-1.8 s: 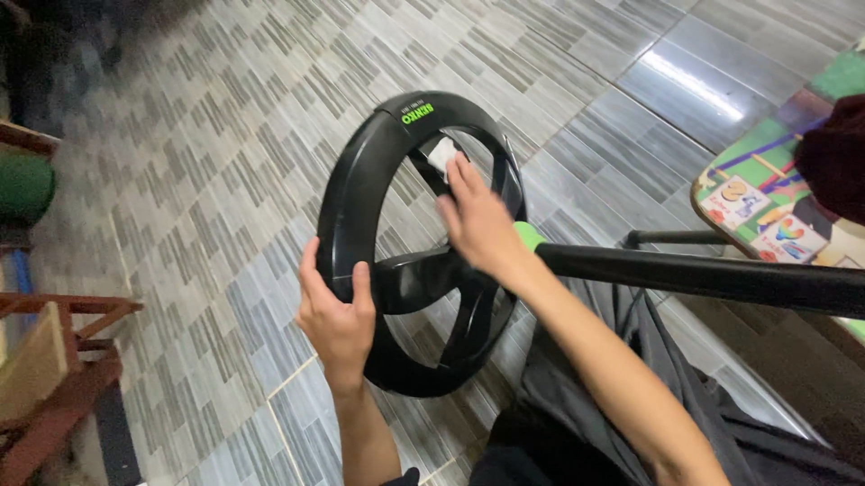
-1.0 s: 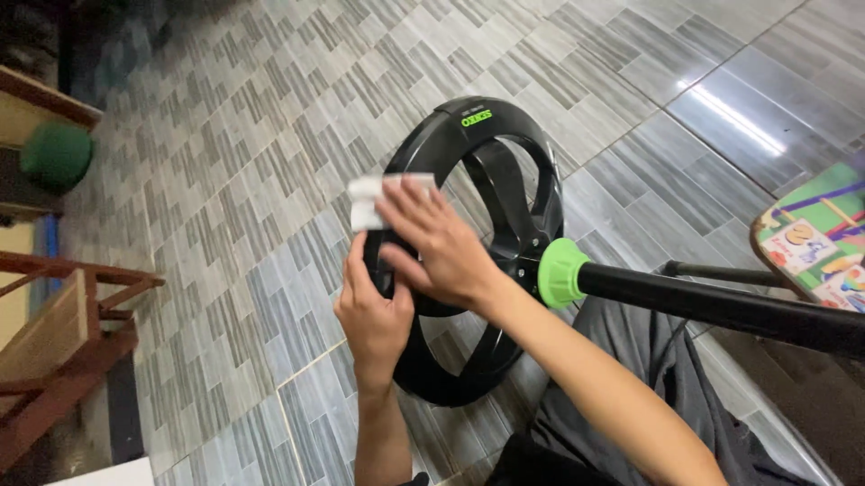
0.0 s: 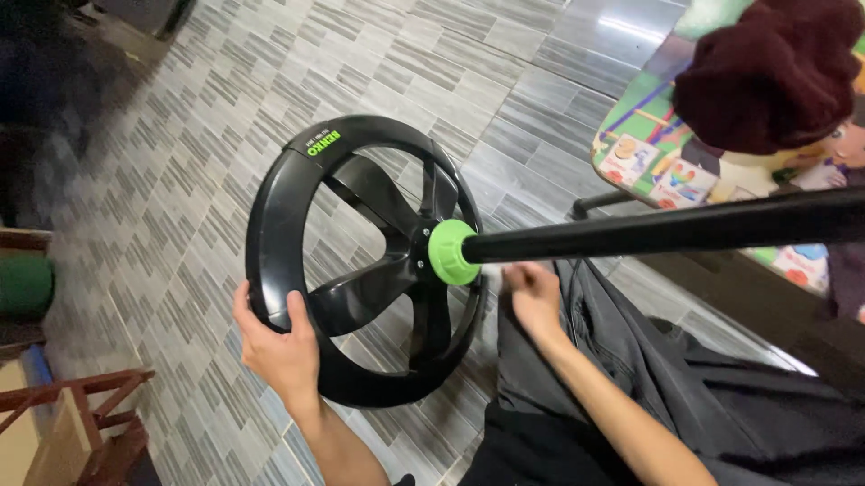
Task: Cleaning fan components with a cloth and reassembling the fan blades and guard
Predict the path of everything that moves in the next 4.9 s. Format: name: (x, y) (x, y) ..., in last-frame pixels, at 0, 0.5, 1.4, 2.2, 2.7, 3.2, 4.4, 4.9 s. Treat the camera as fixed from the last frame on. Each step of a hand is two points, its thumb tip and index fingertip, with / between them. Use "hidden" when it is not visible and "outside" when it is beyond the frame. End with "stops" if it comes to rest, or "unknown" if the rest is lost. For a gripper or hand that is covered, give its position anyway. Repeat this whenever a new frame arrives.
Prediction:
small white wipe: (495, 274) (388, 161) (416, 140) (428, 151) (450, 163) (434, 170) (464, 197) (437, 174)
right hand: (506, 266)/(499, 255) (402, 168)/(395, 162) (417, 163)/(409, 142) (434, 171)/(424, 147) (457, 179)/(456, 170) (446, 181)/(436, 171) (461, 211)/(458, 213) (445, 200)/(438, 184)

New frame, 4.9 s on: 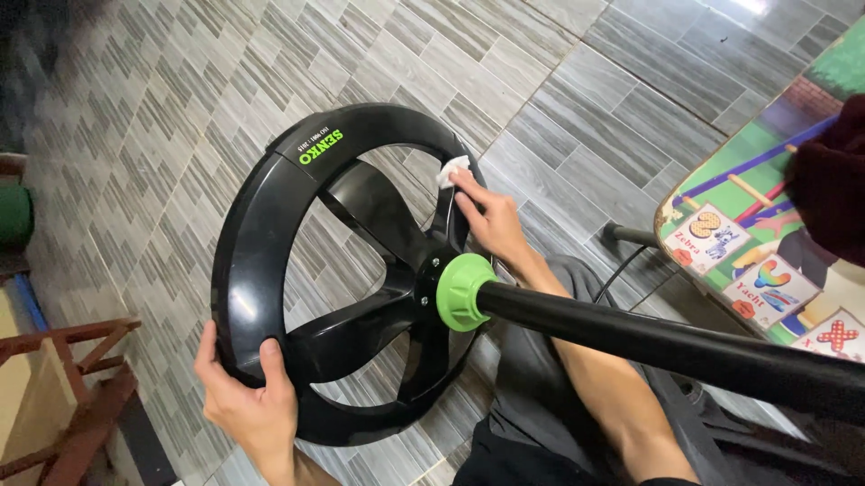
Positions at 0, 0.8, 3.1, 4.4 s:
black pedestal fan with green blades: (466, 293) (463, 285) (412, 378) (426, 365)
small white wipe: (453, 170) (468, 207) (487, 303) (492, 299)
left hand: (269, 344)/(207, 328) (256, 338)/(194, 324) (251, 342)/(175, 361) (249, 349)/(174, 360)
right hand: (460, 204)/(453, 182) (470, 220)/(470, 208) (489, 317)/(487, 299) (484, 312)/(488, 302)

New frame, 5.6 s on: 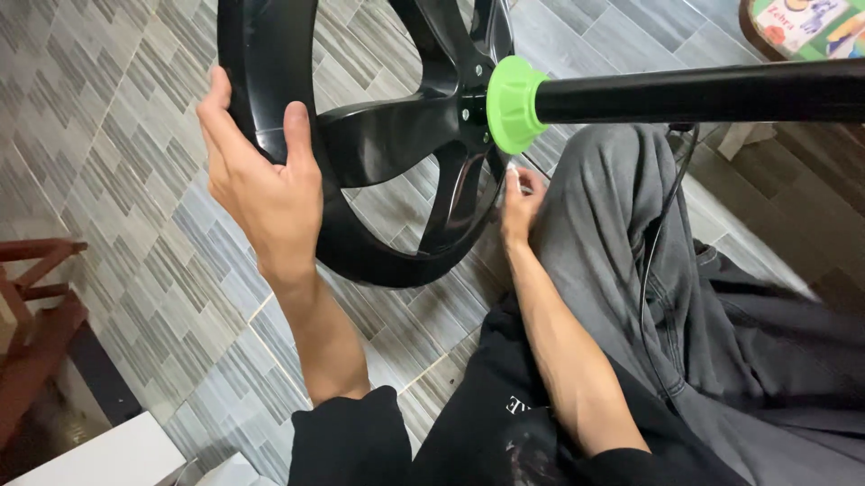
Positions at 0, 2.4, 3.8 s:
black pedestal fan with green blades: (516, 104) outside outside
left hand: (295, 105)/(224, 71) (744, 109)/outside outside
right hand: (512, 174)/(519, 171) outside unknown

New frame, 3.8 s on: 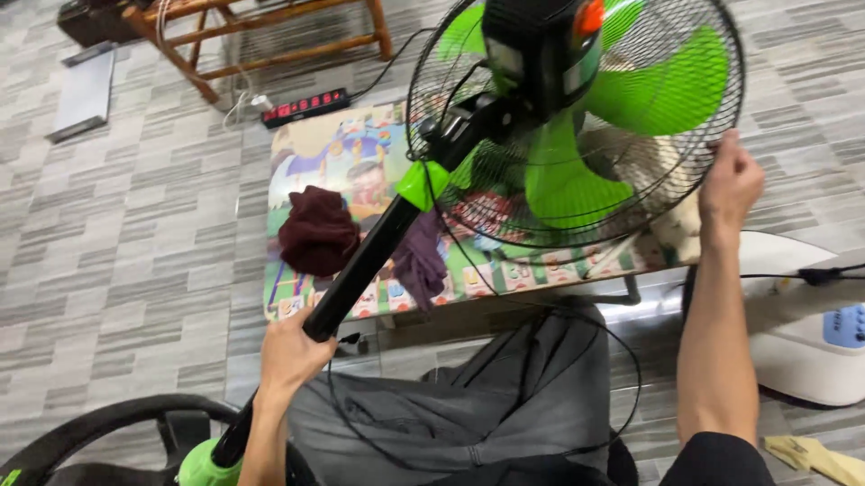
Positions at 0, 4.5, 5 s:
black pedestal fan with green blades: (422, 186) (528, 450) (543, 435)
black wire front fan guard: (581, 128) hidden outside
left hand: (327, 338)/(319, 323) outside (383, 478)/(387, 452)

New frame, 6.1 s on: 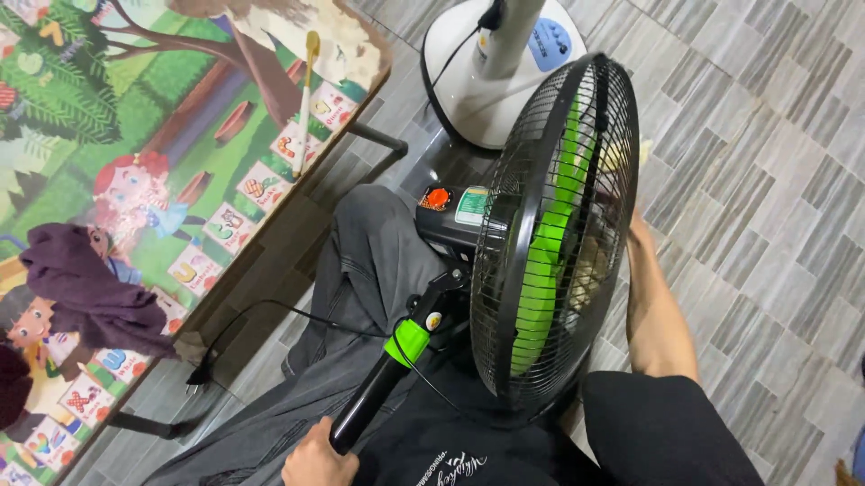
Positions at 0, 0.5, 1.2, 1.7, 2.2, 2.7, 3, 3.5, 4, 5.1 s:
black pedestal fan with green blades: (407, 343) (404, 346) (408, 352) (406, 363) (401, 351) (410, 340) (419, 344) (438, 314) (435, 310) (384, 365)
black wire front fan guard: (584, 240) (547, 234) (564, 235) (565, 251) (567, 231) (543, 228) (549, 222) (548, 226) (549, 227) (544, 258)
left hand: (331, 455)/(335, 442) (324, 418)/(327, 403) (320, 457)/(324, 428) (360, 452)/(338, 384) outside/(524, 470) (448, 352)/(382, 281) (448, 333)/(402, 255) (455, 345)/(405, 254) (469, 348)/(409, 252) (400, 190)/(389, 178)
right hand: (639, 188)/(642, 182) (668, 178)/(656, 174) (667, 223)/(639, 229) (664, 235)/(640, 239) (667, 225)/(657, 227) (652, 185)/(637, 182) (645, 170)/(643, 176) (635, 165)/(628, 163) (620, 152)/(608, 156) (599, 151)/(586, 165)

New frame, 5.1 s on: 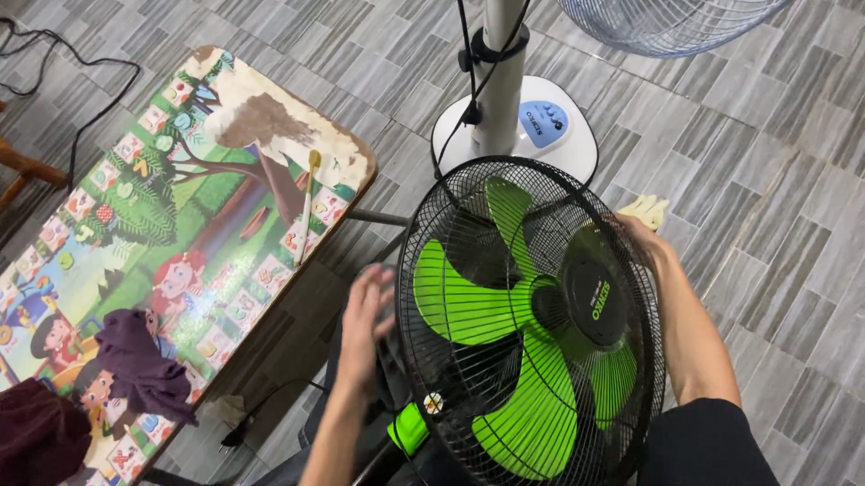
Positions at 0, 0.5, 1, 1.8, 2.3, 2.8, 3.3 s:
black pedestal fan with green blades: (412, 424) (416, 411) (419, 413) (422, 391) (424, 394) (414, 385) (411, 404)
black wire front fan guard: (568, 311) (563, 299) (570, 305) (552, 289) (565, 294) (555, 278) (668, 240)
left hand: (374, 287)/(379, 266) (414, 222)/(418, 209) (407, 237)/(413, 224) (396, 223)/(415, 205) (429, 215)/(434, 200) (414, 209)/(421, 196) (406, 217)/(408, 200)
right hand: (610, 201)/(601, 213) (615, 219)/(608, 231) (605, 202)/(607, 213) (652, 298)/(640, 310) (656, 372)/(646, 371) (647, 374)/(642, 368) (693, 364)/(692, 355)

